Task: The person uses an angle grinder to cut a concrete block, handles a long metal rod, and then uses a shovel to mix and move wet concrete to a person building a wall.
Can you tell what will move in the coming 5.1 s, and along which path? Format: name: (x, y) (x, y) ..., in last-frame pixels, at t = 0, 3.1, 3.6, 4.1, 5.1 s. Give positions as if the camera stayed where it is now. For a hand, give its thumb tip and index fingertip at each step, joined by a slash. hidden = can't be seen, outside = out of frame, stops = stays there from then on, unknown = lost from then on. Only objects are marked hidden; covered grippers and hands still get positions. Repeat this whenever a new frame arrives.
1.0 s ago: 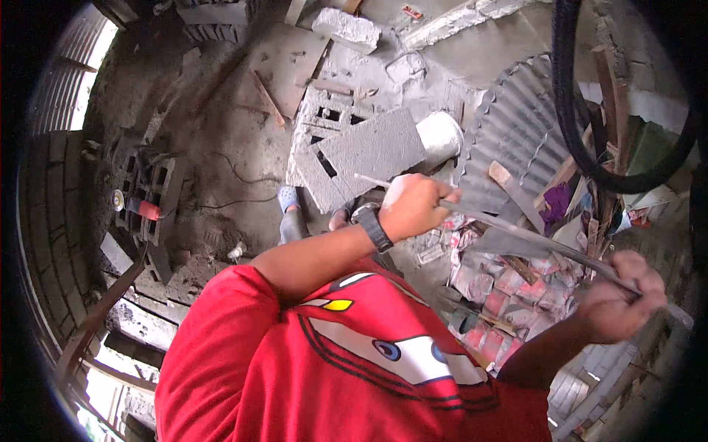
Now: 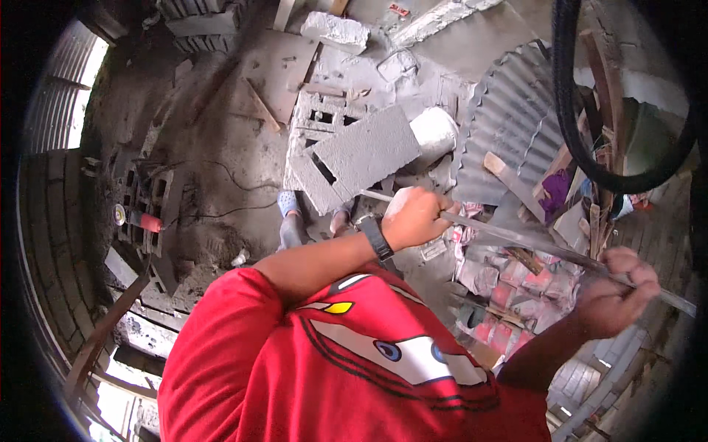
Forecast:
long metal rod: (529, 242) hidden (545, 226) (547, 192) (560, 299)
left hand: (448, 209)/(440, 210) (324, 186)/(328, 189) (325, 184)/(328, 196) (290, 237)/(290, 236) (257, 282)/(260, 279)

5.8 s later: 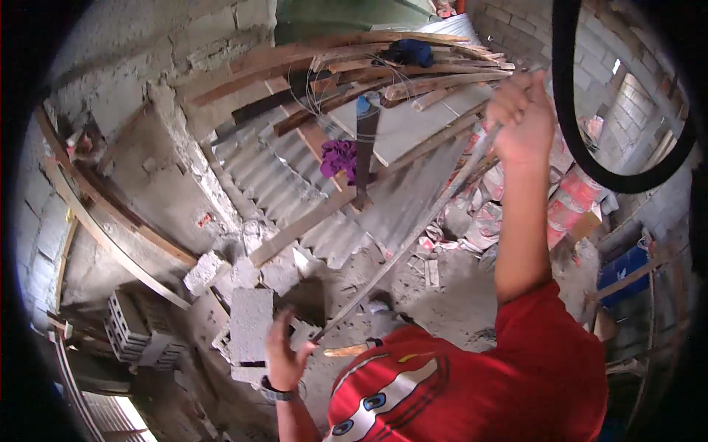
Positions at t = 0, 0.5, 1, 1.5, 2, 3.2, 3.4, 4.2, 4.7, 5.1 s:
long metal rod: (431, 215) (345, 114) hidden hidden hidden hidden hidden hidden hidden hidden
hollow concrete block with a cut slot: (251, 329) (251, 329) (251, 329) (251, 329) (251, 329) (262, 340) (264, 339) (235, 350) (252, 335) (257, 333)
left hand: (313, 343)/(290, 316) (302, 214)/(303, 221) (308, 80)/(302, 76) (192, 159)/(178, 146) outside (276, 396)/(293, 395) (278, 380)/(293, 373) (229, 374)/(235, 373) (245, 351)/(247, 359) (257, 356)/(254, 357)
right hand: (541, 76)/(532, 89) (438, 81)/(423, 85) (464, 143)/(454, 148) (402, 179)/(394, 189) (293, 319)/(290, 318) (255, 341)/(257, 331) (258, 335)/(254, 326) (258, 344)/(256, 334) (257, 316)/(266, 304) (267, 313)/(274, 302)

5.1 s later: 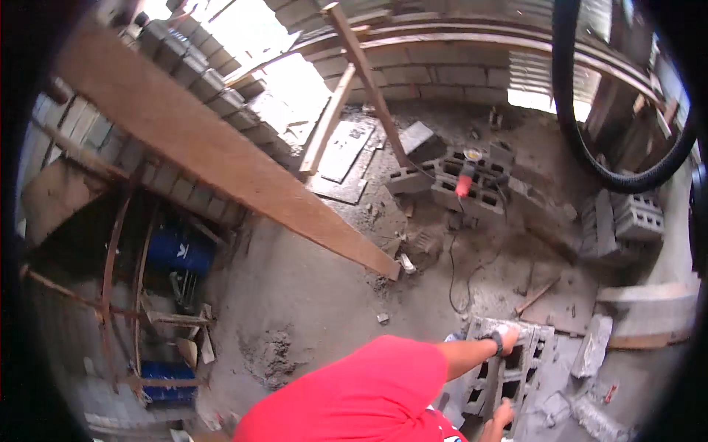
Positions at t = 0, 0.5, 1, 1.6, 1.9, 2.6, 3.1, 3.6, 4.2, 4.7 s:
hollow concrete block with a cut slot: (512, 372) (426, 361) (281, 350) (250, 258) (255, 198) (273, 97) (244, 55) (246, 56) stops
left hand: (506, 346)/(509, 340) (378, 358)/(375, 351) (261, 369)/(261, 368) (225, 284)/(226, 283) (229, 224)/(232, 223) (248, 123)/(249, 123) (241, 64)/(242, 65) (236, 52)/(241, 53) (248, 71)/(250, 72) (259, 155)/(257, 161)
right hand: (505, 398)/(502, 407) (445, 382)/(457, 389) (288, 346)/(303, 345) (251, 254)/(262, 256) (254, 200)/(261, 202) (271, 93)/(275, 92) (249, 40)/(249, 38) (254, 47)/(253, 47) (266, 31)/(269, 27) (286, 78)/(290, 81)

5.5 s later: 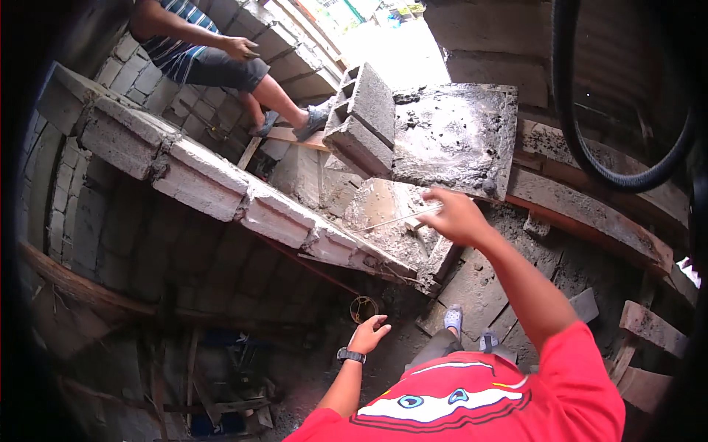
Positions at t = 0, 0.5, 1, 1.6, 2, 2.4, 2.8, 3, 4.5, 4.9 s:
hollow concrete block with a cut slot: (362, 122) (361, 112) (279, 33) (279, 33) (279, 33) (279, 33) (279, 33) (279, 33) hidden hidden
left hand: (391, 325)/(386, 315) (363, 367)/(356, 362) (364, 370)/(360, 366) (374, 380)/(370, 377) (367, 381)/(362, 383) (324, 398)/(322, 388) (333, 394)/(333, 387) (353, 393)/(351, 389) (352, 427)/(352, 416) (335, 425)/(335, 416)
right hand: (424, 216)/(431, 195) (357, 143)/(375, 120) (372, 191)/(385, 159) (465, 335)/(470, 318) (455, 328)/(463, 317) (445, 366)/(455, 359) (433, 416)/(452, 410) (429, 429)/(446, 425) (451, 419)/(462, 414) (459, 419)/(463, 415)

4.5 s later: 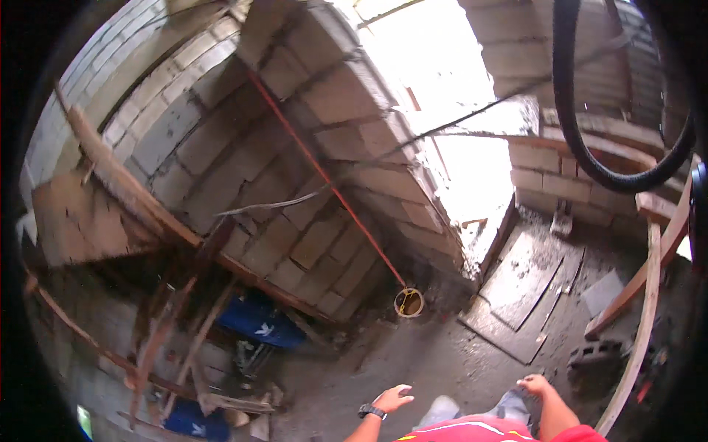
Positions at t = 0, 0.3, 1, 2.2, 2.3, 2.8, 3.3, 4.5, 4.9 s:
left hand: (412, 399)/(408, 389) (382, 410)/(379, 401) outside unknown
right hand: (516, 384)/(523, 383) (523, 387)/(524, 385) (470, 381)/(483, 379) outside outside outside outside unknown

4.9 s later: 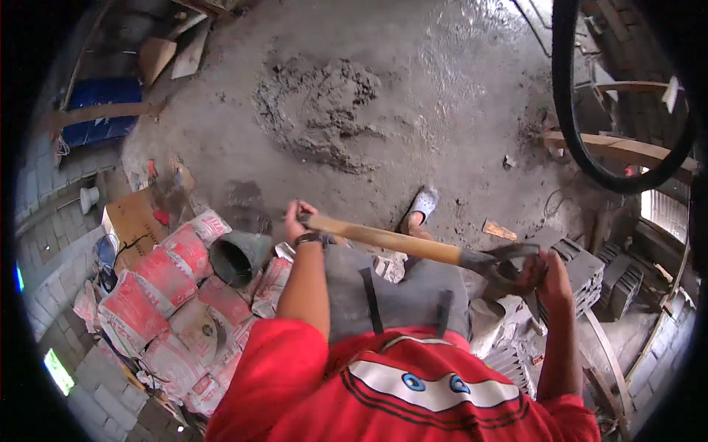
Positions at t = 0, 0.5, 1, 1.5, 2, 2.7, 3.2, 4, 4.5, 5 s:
shovel with wooden shaft: (360, 234) (463, 270) (381, 239) (377, 195) (394, 198) (385, 193) (360, 236) (464, 208) (377, 225) (377, 215)
left hand: (286, 202)/(294, 204) (447, 219)/(447, 223) (379, 180)/(375, 183) (375, 124)/(372, 133) (391, 127)/(397, 137) (367, 136)/(364, 141) (364, 156)/(360, 164) (440, 148)/(441, 154) (357, 156)/(354, 161) (364, 141)/(359, 148)
right hand: (545, 249)/(530, 259) (571, 310)/(562, 313) (488, 282)/(483, 286) (549, 271)/(548, 270) (583, 285)/(582, 285) (497, 233)/(492, 242) (473, 285)/(473, 296) (546, 264)/(540, 266) (503, 270)/(497, 275) (553, 302)/(546, 309)

